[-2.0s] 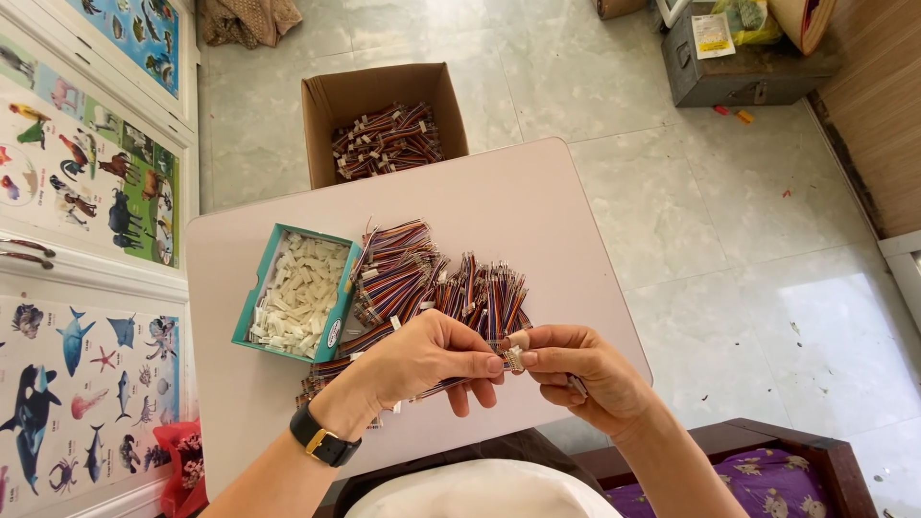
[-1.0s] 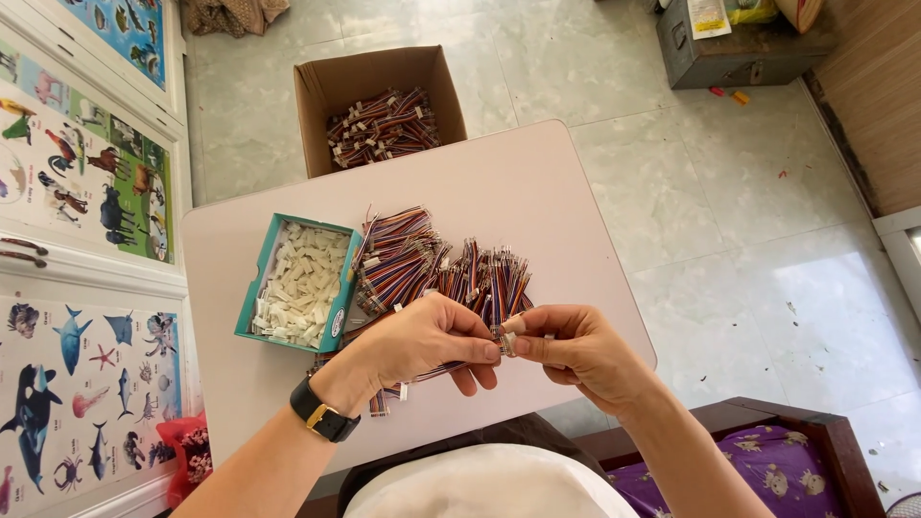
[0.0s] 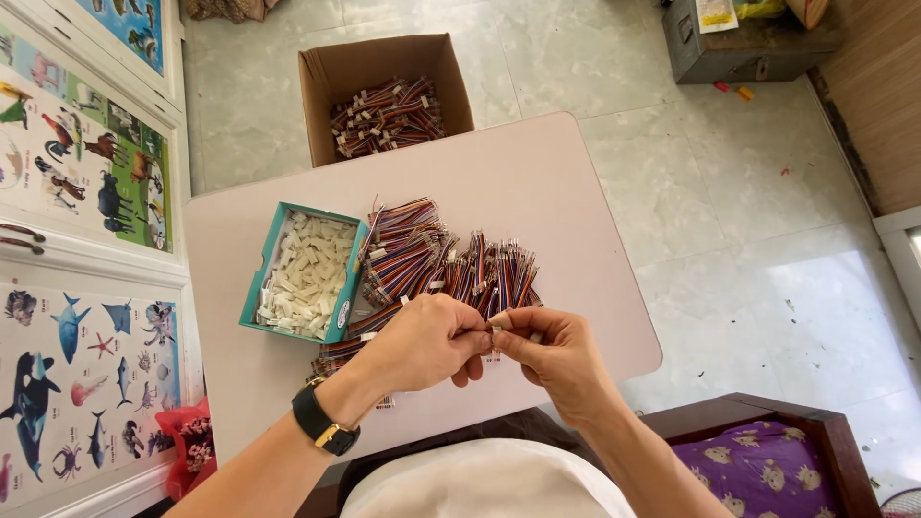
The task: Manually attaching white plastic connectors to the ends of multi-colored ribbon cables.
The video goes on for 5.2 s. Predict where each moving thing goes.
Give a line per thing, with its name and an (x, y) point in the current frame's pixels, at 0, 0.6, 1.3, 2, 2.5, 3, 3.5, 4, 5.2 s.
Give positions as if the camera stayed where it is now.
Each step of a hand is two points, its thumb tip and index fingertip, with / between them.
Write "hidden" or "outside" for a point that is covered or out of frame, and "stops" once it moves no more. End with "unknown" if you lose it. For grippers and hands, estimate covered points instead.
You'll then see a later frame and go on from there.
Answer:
multi-colored ribbon cable: hidden (486, 323) (505, 311) (491, 318) (501, 359) (483, 368) (480, 353) (458, 363) (442, 366)
white plastic connector: hidden hidden hidden hidden hidden hidden hidden (528, 327) (509, 342)
left hand: (487, 345)/(484, 369) (430, 344)/(431, 339) (499, 326)/(510, 327) (496, 294)/(510, 293) (528, 332)/(533, 354) (521, 334)/(533, 342) (511, 319)/(526, 322) (487, 335)/(497, 340) (495, 357)/(492, 368)
right hand: (499, 340)/(496, 329) (500, 353)/(503, 361) (517, 340)/(510, 355) (503, 355)/(495, 367) (536, 295)/(519, 307) (523, 306)/(509, 312) (536, 305)/(523, 313) (538, 315)/(522, 305) (522, 336)/(508, 328)

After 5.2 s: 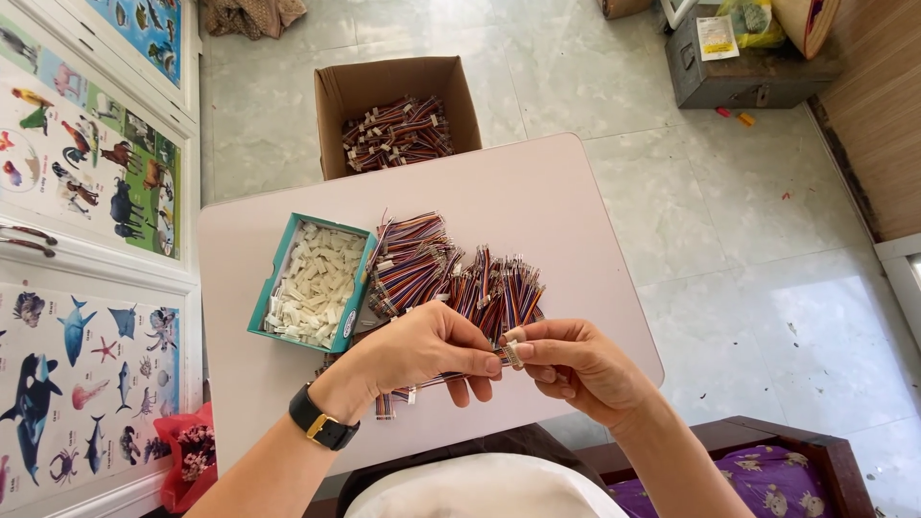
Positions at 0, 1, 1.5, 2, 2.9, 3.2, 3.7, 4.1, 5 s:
multi-colored ribbon cable: (446, 376) (484, 353) (487, 353) (498, 336) (477, 336) hidden hidden hidden hidden
white plastic connector: (512, 354) (501, 352) (507, 345) (514, 334) (487, 334) (419, 345) hidden hidden hidden
multi-colored ribbon cable: hidden hidden hidden hidden hidden (487, 275) (505, 289) (488, 308) (479, 358)
left hand: (499, 368)/(496, 379) (493, 358)/(489, 379) (494, 347)/(491, 336) (492, 342)/(481, 347) (476, 346)/(472, 342) (412, 344)/(411, 327) (509, 302)/(512, 306) (492, 286)/(509, 282) (508, 329)/(519, 336)
right hand: (525, 348)/(511, 340) (511, 349)/(506, 342) (515, 341)/(510, 335) (513, 330)/(508, 324) (495, 335)/(488, 331) (490, 297)/(493, 315) (528, 318)/(526, 341) (506, 349)/(510, 362) (534, 319)/(508, 298)

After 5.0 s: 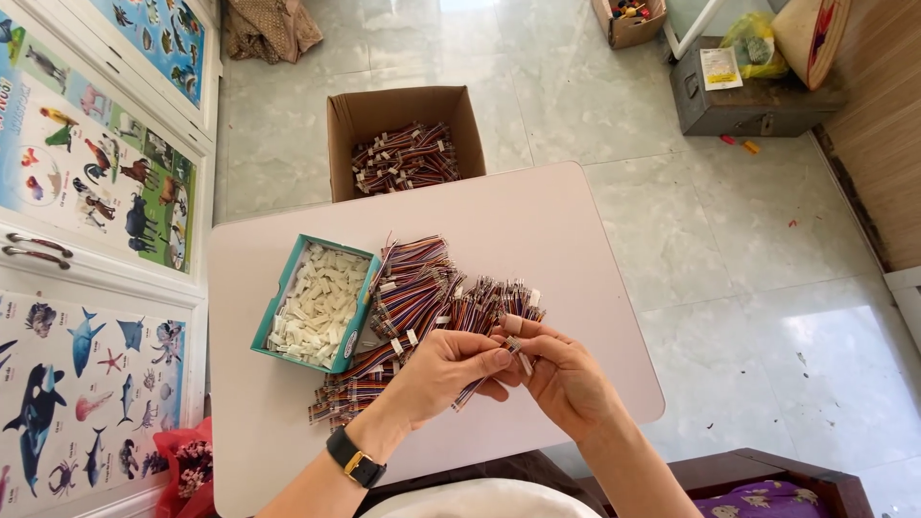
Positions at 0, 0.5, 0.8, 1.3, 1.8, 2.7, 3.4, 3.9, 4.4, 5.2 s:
multi-colored ribbon cable: (476, 381) (459, 401) (469, 388) (441, 400) (434, 398) (433, 392) (458, 374) (474, 363) (481, 365) (489, 380)
white plastic connector: (514, 347) (508, 366) (509, 372) (508, 380) (507, 377) (506, 374) (499, 367) (491, 363) (492, 365) (502, 370)
left hand: (505, 353)/(516, 360) (498, 380)/(509, 391) (501, 387)/(508, 397) (493, 386)/(490, 405) (490, 386)/(489, 405) (490, 381)/(493, 390) (487, 376)/(482, 393) (479, 375)/(475, 398) (483, 374)/(479, 384) (491, 369)/(483, 383)
right hand: (532, 343)/(507, 322) (517, 356)/(510, 353) (512, 372)/(502, 363) (520, 375)/(505, 366) (522, 375)/(507, 363) (522, 371)/(512, 360) (498, 373)/(495, 361) (492, 376)/(488, 364) (491, 374)/(491, 365) (502, 378)/(500, 368)

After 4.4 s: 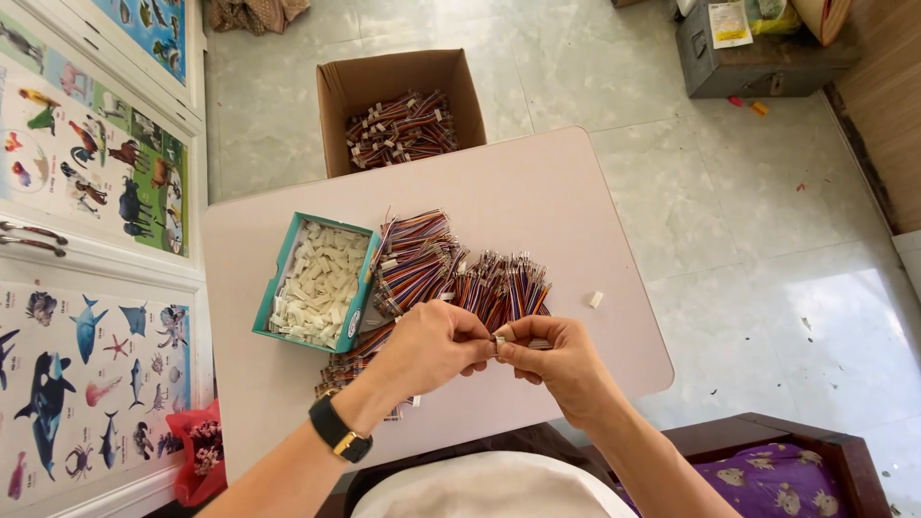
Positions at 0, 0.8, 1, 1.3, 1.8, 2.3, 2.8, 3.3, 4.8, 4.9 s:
multi-colored ribbon cable: (488, 342) (496, 357) (494, 354) (454, 347) hidden hidden hidden hidden hidden hidden
white plastic connector: (499, 342) (510, 347) (507, 348) (477, 344) hidden hidden hidden hidden hidden hidden
multi-colored ribbon cable: hidden hidden hidden hidden hidden (532, 288) (513, 349) (512, 373) (645, 431) (651, 434)
left hand: (491, 351)/(487, 362) (498, 346)/(490, 361) (497, 346)/(488, 361) (456, 339)/(455, 348) (548, 336)/(511, 336) (530, 325)/(534, 323) (532, 321)/(545, 325) (537, 342)/(547, 350) (648, 397)/(657, 402) (657, 412)/(669, 414)
right hand: (498, 351)/(497, 343) (510, 355)/(507, 345) (507, 356)/(505, 346) (530, 331)/(525, 327) (595, 304)/(598, 299) (538, 325)/(531, 336) (560, 315)/(541, 322) (545, 311)/(529, 323) (690, 413)/(671, 372) (695, 419)/(684, 387)

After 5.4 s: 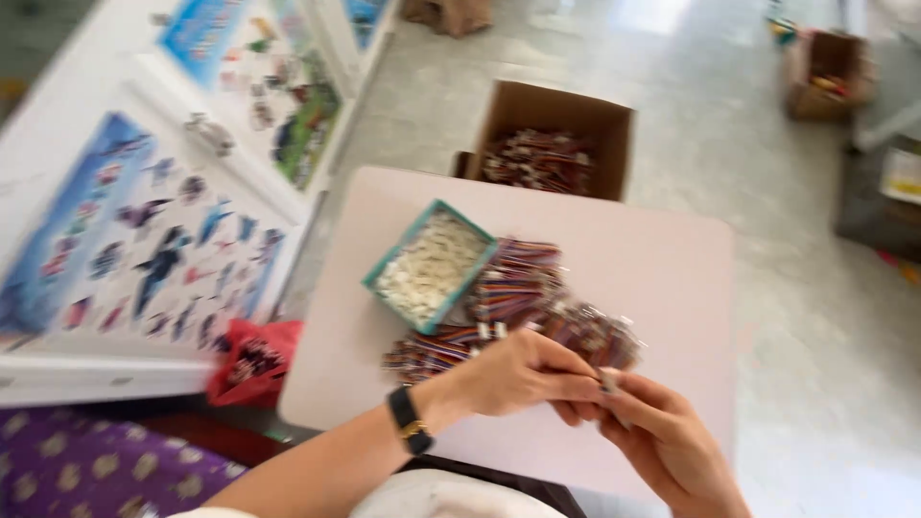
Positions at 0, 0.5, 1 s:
multi-colored ribbon cable: (576, 400) (464, 381) (454, 376)
white plastic connector: (607, 383) (526, 357) (530, 357)
left hand: (592, 391)/(607, 393) (515, 363)/(521, 375) (512, 365)/(514, 376)
right hand: (623, 396)/(597, 386) (538, 370)/(521, 353) (546, 358)/(523, 343)

